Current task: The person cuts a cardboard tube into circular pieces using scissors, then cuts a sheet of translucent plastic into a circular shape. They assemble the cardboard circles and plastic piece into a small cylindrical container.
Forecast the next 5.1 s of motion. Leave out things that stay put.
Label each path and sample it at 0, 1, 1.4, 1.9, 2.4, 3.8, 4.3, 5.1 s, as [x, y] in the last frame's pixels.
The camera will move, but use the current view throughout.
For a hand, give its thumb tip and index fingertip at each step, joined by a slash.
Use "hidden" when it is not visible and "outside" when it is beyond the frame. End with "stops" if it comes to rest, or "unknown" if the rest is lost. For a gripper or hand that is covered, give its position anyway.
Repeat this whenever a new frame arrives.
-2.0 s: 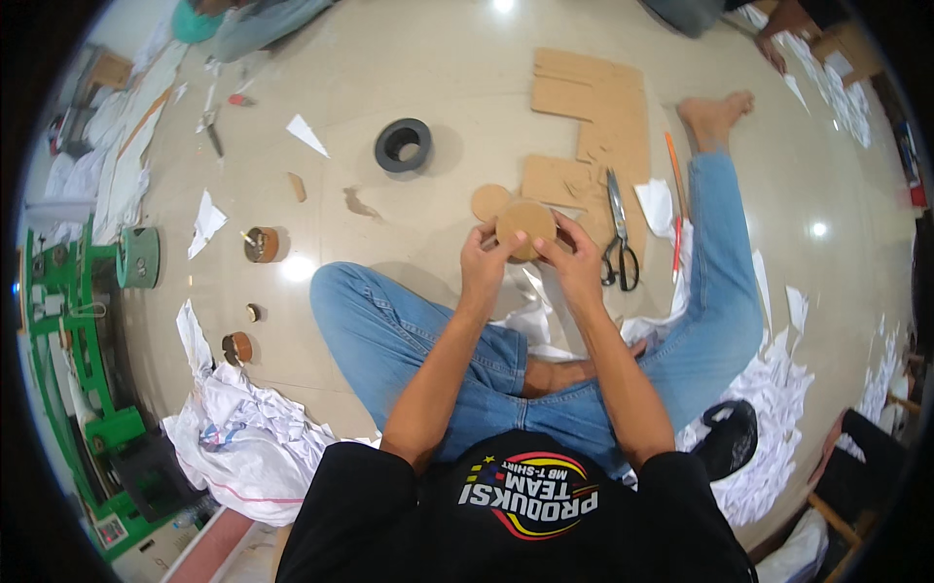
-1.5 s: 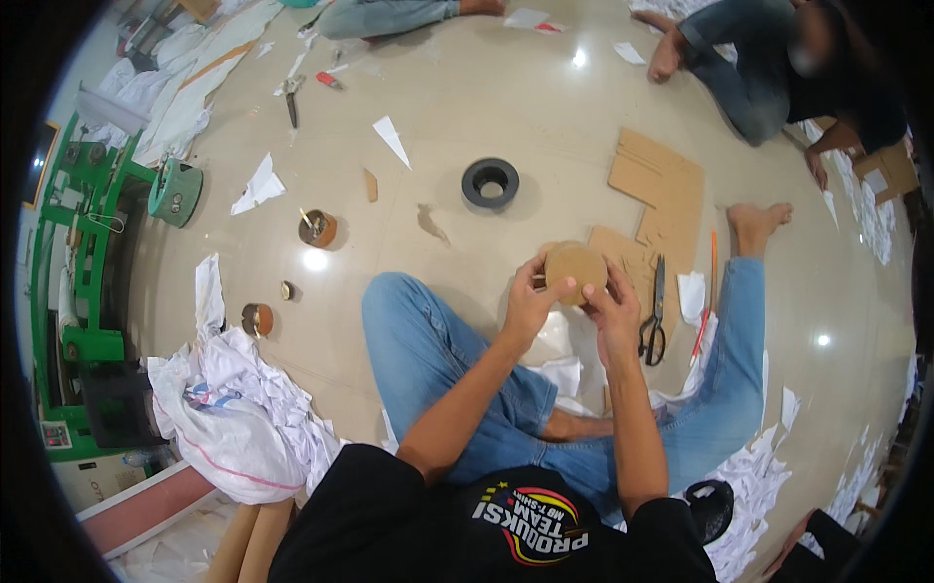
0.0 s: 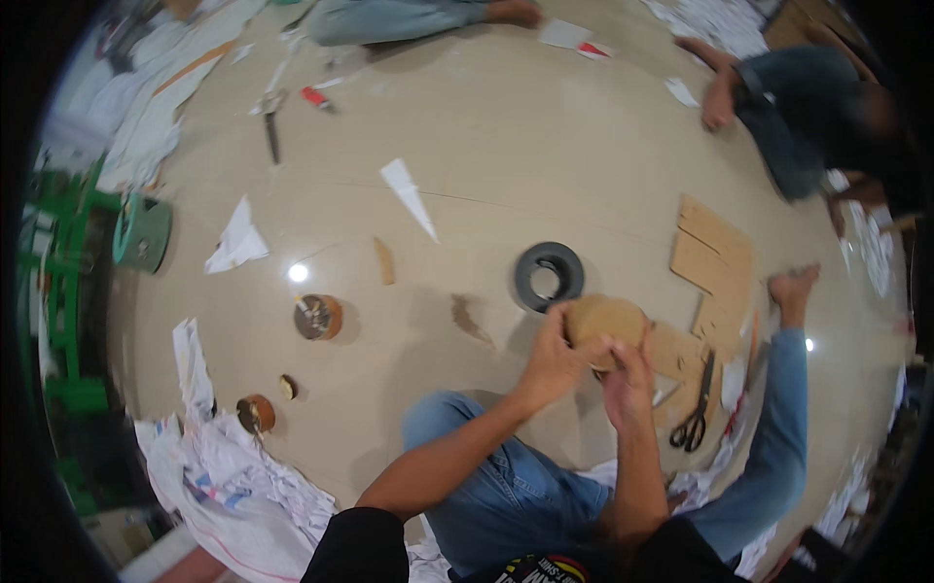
red utility knife: [317, 99] [317, 99] [317, 99] [327, 95] [313, 116] [596, 419] [644, 437] [693, 383]
larger cardboard disc: [609, 334] [648, 323] [662, 342] [665, 351] [679, 352] [609, 403] [633, 419] [637, 417]
short cardboard tube: [597, 324] [628, 313] [641, 328] [647, 333] [660, 335] [609, 413] [631, 426] [636, 424]
left hand: [608, 338]/[581, 303] [526, 239]/[492, 204] [343, 135]/[315, 114] [378, 117]/[342, 94] [305, 130]/[315, 108] [588, 396]/[571, 377] [643, 413]/[626, 392] [622, 439]/[628, 382]
right hand: [615, 342]/[626, 308] [660, 320]/[649, 295] [673, 337]/[669, 315] [677, 343]/[677, 324] [692, 344]/[689, 325] [616, 406]/[629, 381] [656, 411]/[666, 381] [686, 397]/[694, 382]

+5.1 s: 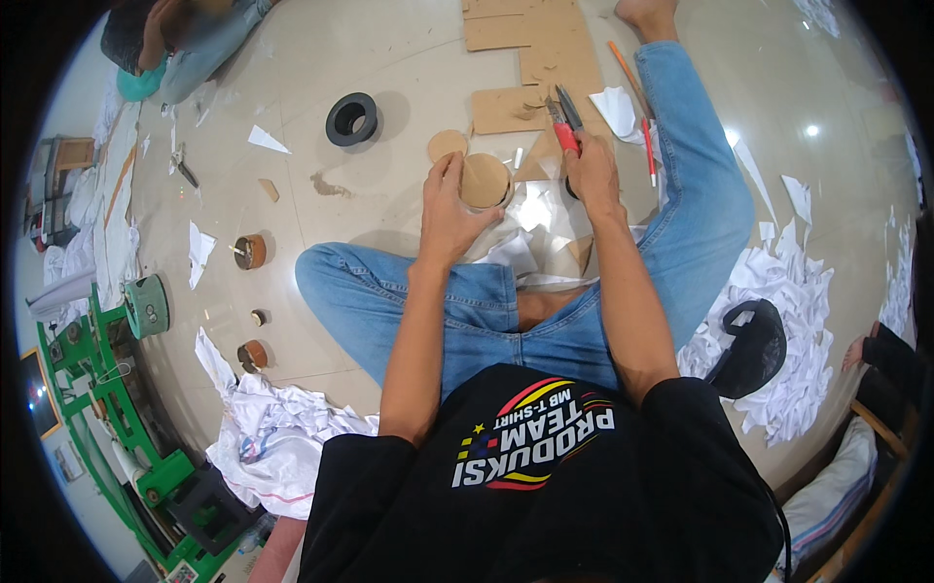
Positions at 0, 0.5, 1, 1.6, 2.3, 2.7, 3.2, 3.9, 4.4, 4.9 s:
red utility knife: [563, 131] [572, 148] stops
left hand: [497, 212]/[457, 155] [495, 217]/[460, 158] [495, 217]/[459, 155] [494, 214]/[458, 156] [489, 218]/[452, 170] [490, 216]/[451, 174] [490, 216]/[454, 177] [498, 220]/[451, 167] stops
right hand: [572, 151]/[577, 135] [514, 168]/[513, 150] [501, 173]/[497, 158] [483, 167]/[488, 156] [502, 157]/[503, 153] [497, 154]/[496, 153] [496, 161]/[500, 154] stops

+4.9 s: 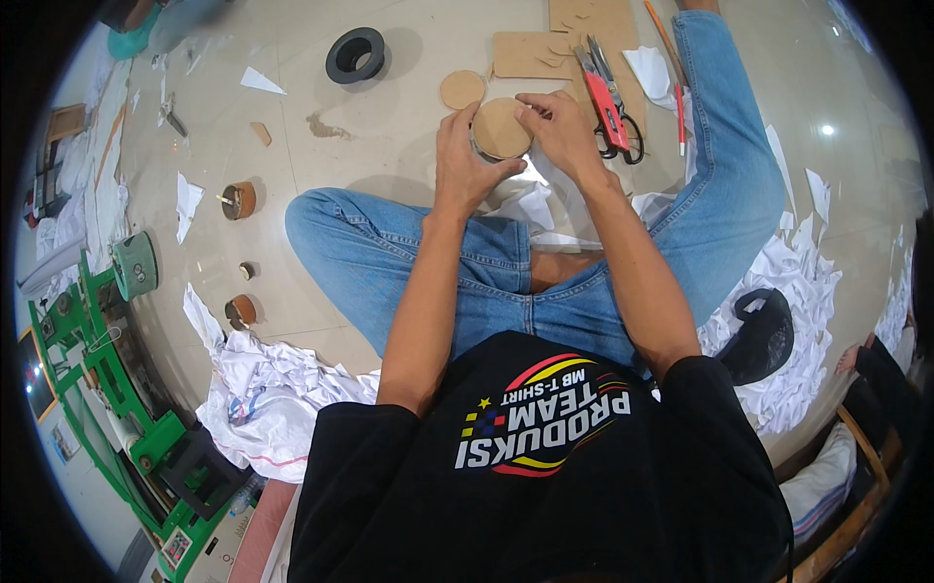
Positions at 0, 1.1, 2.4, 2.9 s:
left hand: [523, 168]/[473, 105] [509, 170]/[467, 125] stops

